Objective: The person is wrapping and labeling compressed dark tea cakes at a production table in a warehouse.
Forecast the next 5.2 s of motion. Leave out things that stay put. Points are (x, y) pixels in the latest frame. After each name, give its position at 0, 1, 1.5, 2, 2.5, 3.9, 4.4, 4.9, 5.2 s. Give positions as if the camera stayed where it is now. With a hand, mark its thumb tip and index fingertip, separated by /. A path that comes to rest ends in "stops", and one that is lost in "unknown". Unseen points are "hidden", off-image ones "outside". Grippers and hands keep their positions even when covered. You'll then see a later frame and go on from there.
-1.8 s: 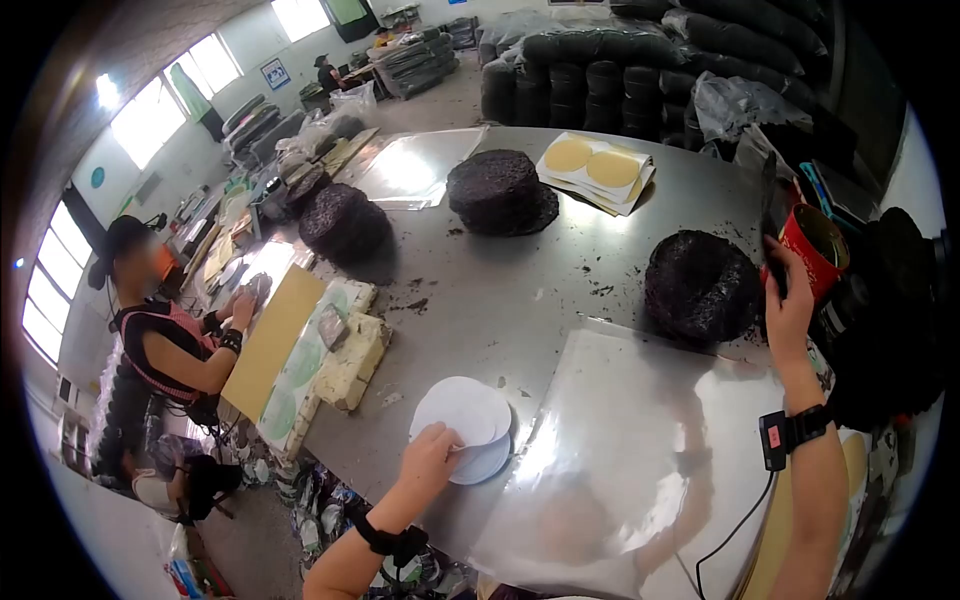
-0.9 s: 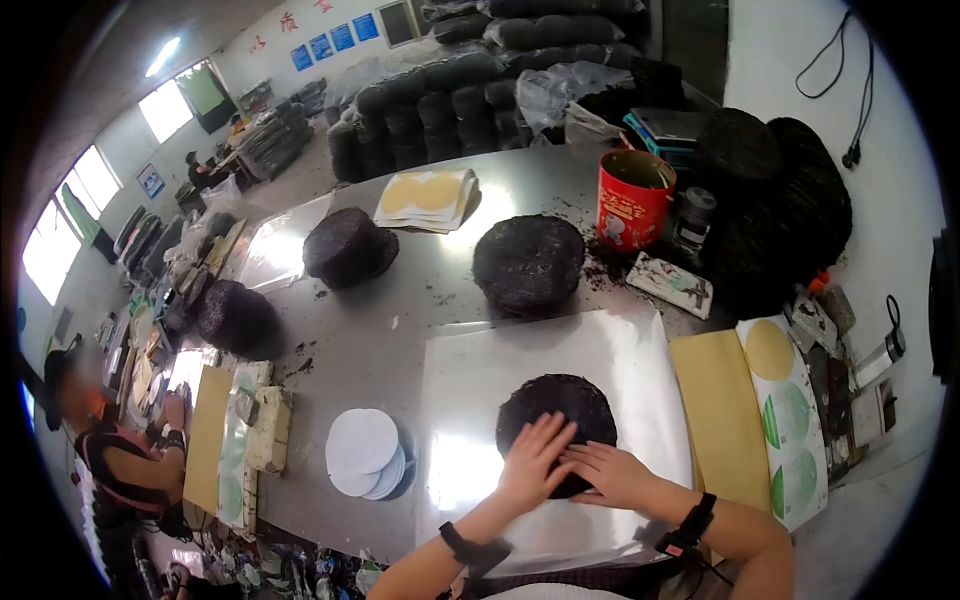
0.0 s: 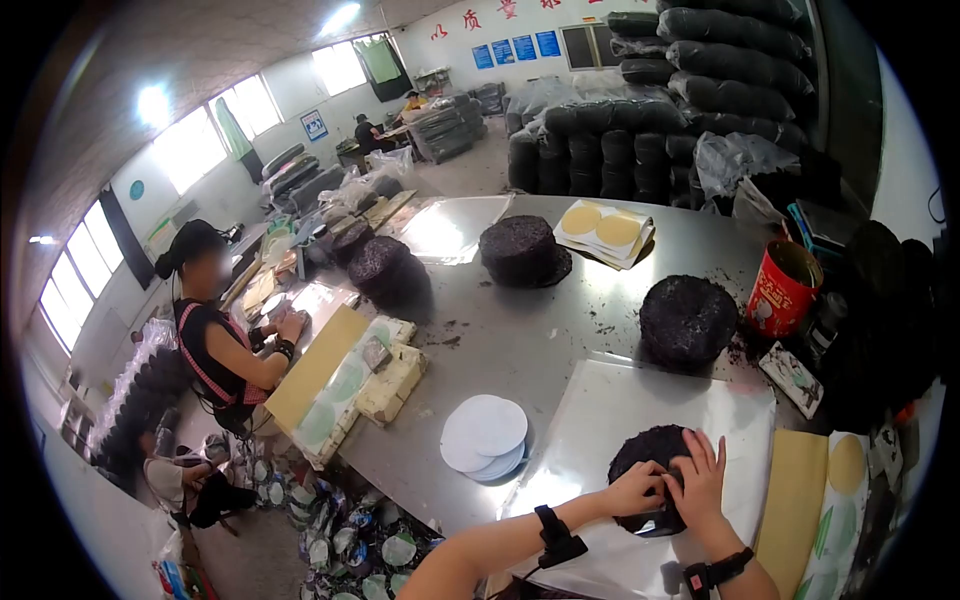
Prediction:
dark round tea cake: (655, 478) (660, 476) (672, 473) (678, 476) stops
clear plastic wrapping sheet: (641, 472) (645, 479) (647, 468) (642, 470) (642, 479) (637, 498) (640, 487) (648, 493) (650, 497)
round green sticker: (838, 529) (838, 529) (838, 529) (838, 529) (838, 529) (838, 529) (839, 530) (825, 473) (691, 473)
left hand: (660, 503)/(659, 495) (648, 542)/(646, 489) (666, 499)/(661, 455) (663, 507)/(659, 451) (679, 486)/(676, 450) (684, 495)/(693, 459) (681, 495)/(685, 464) (683, 495)/(690, 473) (676, 492)/(684, 469)
right hand: (666, 484)/(680, 465) (665, 508)/(678, 479) (658, 487)/(681, 463) (680, 461)/(704, 443) (675, 474)/(685, 461) (695, 462)/(697, 452) (819, 536)/(825, 534) (813, 500)/(823, 487) (670, 510)/(695, 478)

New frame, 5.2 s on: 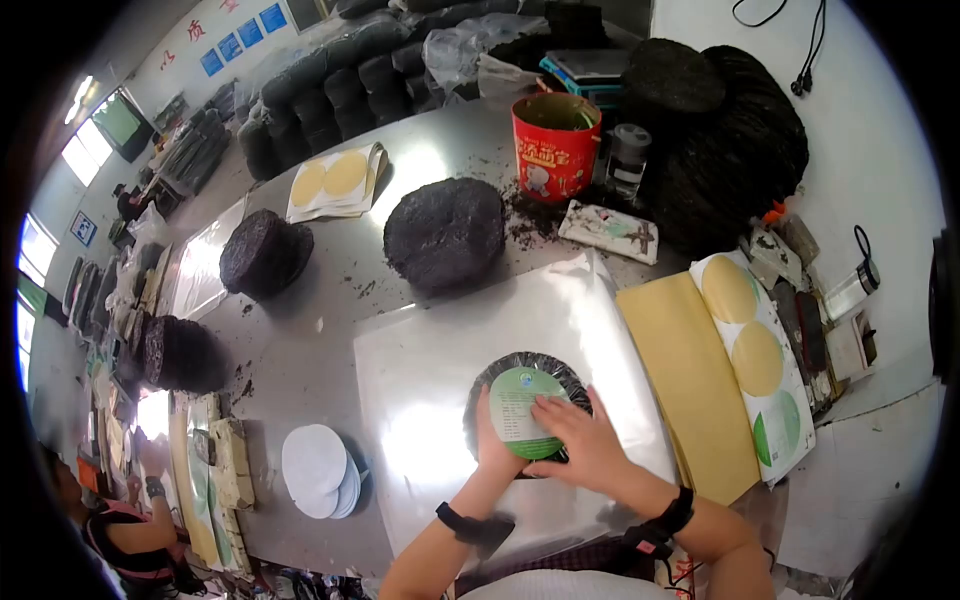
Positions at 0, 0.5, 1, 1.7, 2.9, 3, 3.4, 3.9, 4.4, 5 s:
dark round tea cake: (444, 231) (444, 231) (444, 231) (446, 228) (515, 416) stops
clear plastic wrapping sheet: hidden hidden hidden (458, 432) (512, 427) (513, 427) (512, 415) (502, 421) (504, 418) (491, 418)
left hand: (536, 418)/(530, 390) (503, 443)/(502, 405) (521, 446)/(509, 400) (332, 486)/(326, 472) (541, 462)/(540, 425) (541, 463)/(535, 424) (516, 428)/(512, 425) (531, 507)/(498, 465) (524, 466)/(474, 425) (486, 498)/(396, 482)
right hand: (532, 458)/(540, 407) (491, 440)/(482, 390) (563, 394)/(569, 369) (432, 280)/(425, 255) (636, 495)/(639, 489) (638, 494)/(643, 490) (513, 433)/(515, 387) (543, 453)/(531, 425) (510, 440)/(518, 390) (499, 441)/(500, 396)

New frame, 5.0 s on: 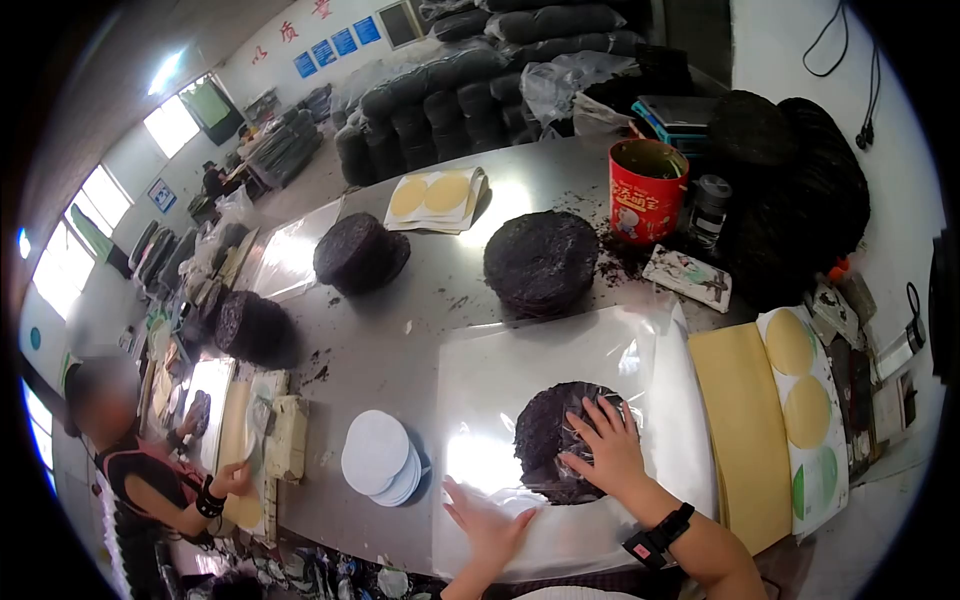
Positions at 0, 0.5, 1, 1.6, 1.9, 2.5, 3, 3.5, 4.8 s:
clear plastic wrapping sheet: (559, 435) (553, 447) (560, 435) (574, 421) (581, 420) (572, 424) (576, 418) (576, 431) (583, 446)
left hand: (538, 509)/(455, 481) (547, 554)/(510, 512) (571, 482)/(558, 443) (574, 483)/(550, 432) (579, 482)/(556, 424) (592, 466)/(567, 433) (594, 469)/(571, 440) (588, 472)/(565, 426) (586, 456)/(584, 429)
right hand: (563, 457)/(572, 416) (562, 458)/(569, 417) (566, 455)/(570, 418) (573, 459)/(579, 424) (585, 449)/(584, 433) (585, 443)/(591, 428) (586, 426)/(594, 407) (569, 433)/(581, 411) (602, 440)/(605, 437)

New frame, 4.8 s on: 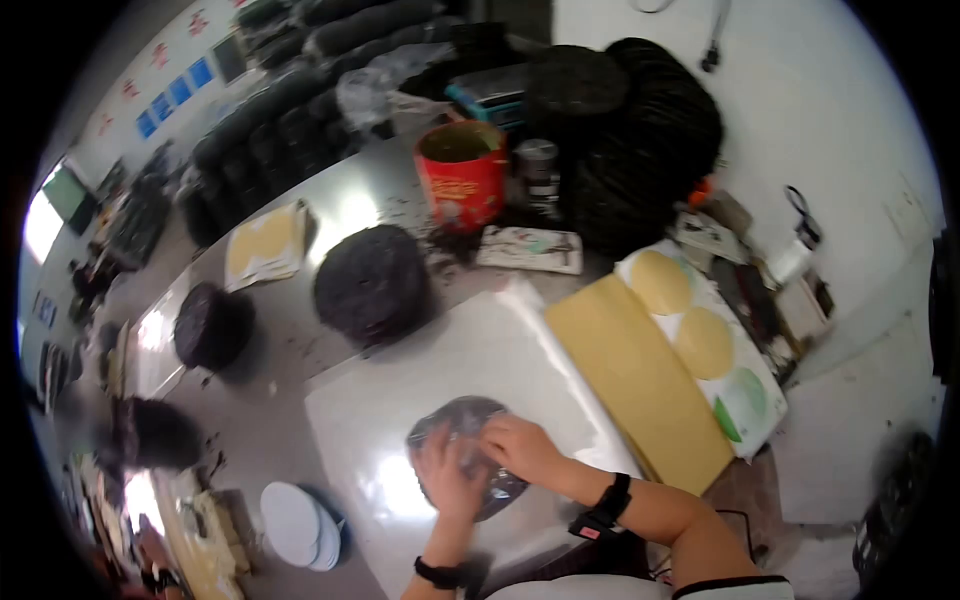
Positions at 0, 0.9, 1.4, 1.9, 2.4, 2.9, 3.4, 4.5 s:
dark round tea cake: (470, 457) (475, 459) (471, 457) (457, 460) (461, 458) (463, 479) hidden hidden
dark round tea cake: (370, 282) (370, 282) (370, 282) (370, 282) (370, 282) (370, 282) (370, 282) (428, 239)
clear plastic wrapping sheet: (470, 457) (475, 459) (471, 457) (457, 460) (461, 458) (463, 479) hidden hidden
round green sticker: (741, 403) (820, 366) (462, 455) (461, 454) (457, 454) hidden hidden hidden
round white paper label: (290, 519) (290, 519) (290, 519) (290, 519) (290, 519) (290, 519) (290, 519) (451, 445)
left hand: (478, 463)/(465, 440) (478, 461)/(464, 438) (487, 463)/(467, 434) (477, 483)/(450, 437) (435, 485)/(406, 449) (483, 517)/(459, 469) (319, 543)/(293, 523) (476, 480)/(473, 451)
right hand: (484, 447)/(487, 442) (857, 365)/(853, 360) (480, 497)/(474, 455) (471, 413)/(444, 409) (438, 484)/(417, 450) (544, 426)/(481, 445) (392, 583)/(374, 553) (426, 246)/(425, 231)

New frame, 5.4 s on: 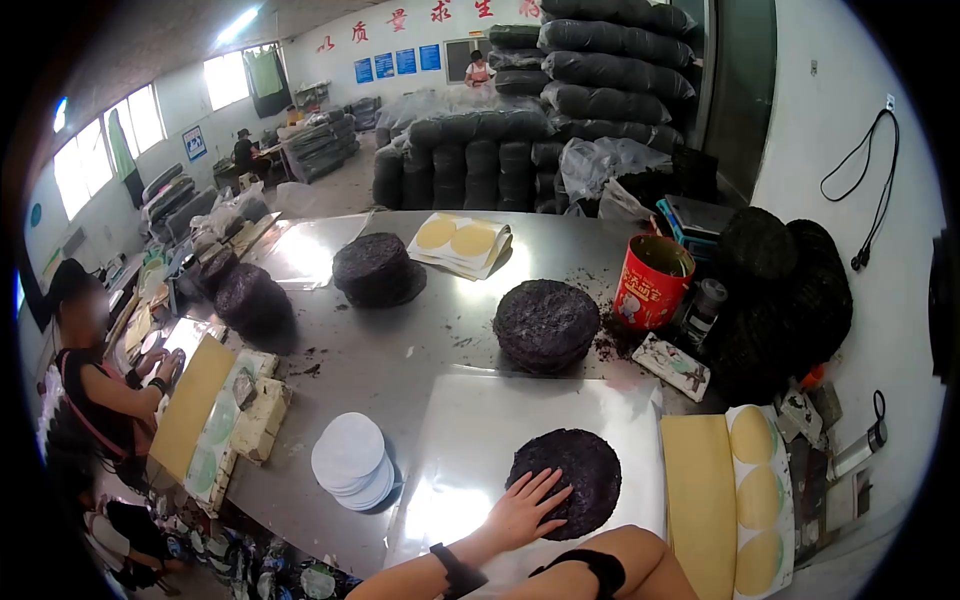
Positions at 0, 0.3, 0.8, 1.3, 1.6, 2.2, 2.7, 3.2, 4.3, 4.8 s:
dark round tea cake: (566, 481) (565, 479) (564, 476) (563, 478) (564, 483) (542, 481) (544, 484) (541, 471) (543, 480) (543, 481)
clear plastic wrapping sheet: (535, 480) (535, 480) (535, 480) (535, 480) (535, 480) (542, 487) (539, 466) (525, 449) (533, 479) (538, 473)
left hand: (562, 521)/(571, 486) (562, 521)/(569, 487) (559, 537)/(574, 492) (556, 533)/(574, 493) (537, 524)/(562, 495) (512, 520)/(547, 498) (535, 532)/(546, 518) (546, 491)/(545, 494) (514, 560)/(485, 514) (529, 538)/(511, 488)

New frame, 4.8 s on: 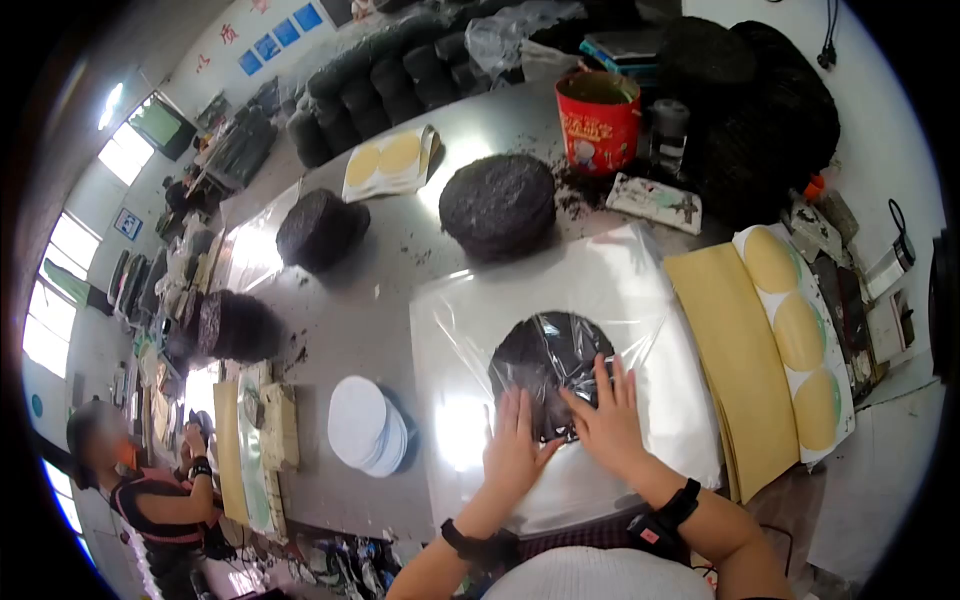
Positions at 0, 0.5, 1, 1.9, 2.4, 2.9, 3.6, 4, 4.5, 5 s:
clear plastic wrapping sheet: (547, 366) (560, 351) (558, 360) (561, 386) (560, 379) (560, 379) (554, 387) (556, 383) (572, 383) (565, 358)
sticker backing sheet: (797, 334) (797, 334) (797, 334) (797, 334) (819, 336) (748, 356) (733, 335) (733, 335) (733, 335) hidden
left hand: (561, 442)/(521, 394) (559, 403)/(529, 374) (569, 382)/(540, 338) (572, 377)/(548, 332) (573, 382)/(566, 352) (574, 379)/(565, 349) (571, 387)/(563, 353) (575, 384)/(567, 352) (579, 387)/(568, 355) (582, 375)/(569, 339)
right hand: (577, 419)/(566, 394) (561, 385)/(564, 361) (558, 381)/(564, 359) (564, 362)/(552, 336) (806, 365)/(809, 360) (740, 317)/(741, 290) (755, 279)/(763, 272) (749, 267)/(768, 257) (765, 269)/(770, 263) (740, 235)/(747, 230)

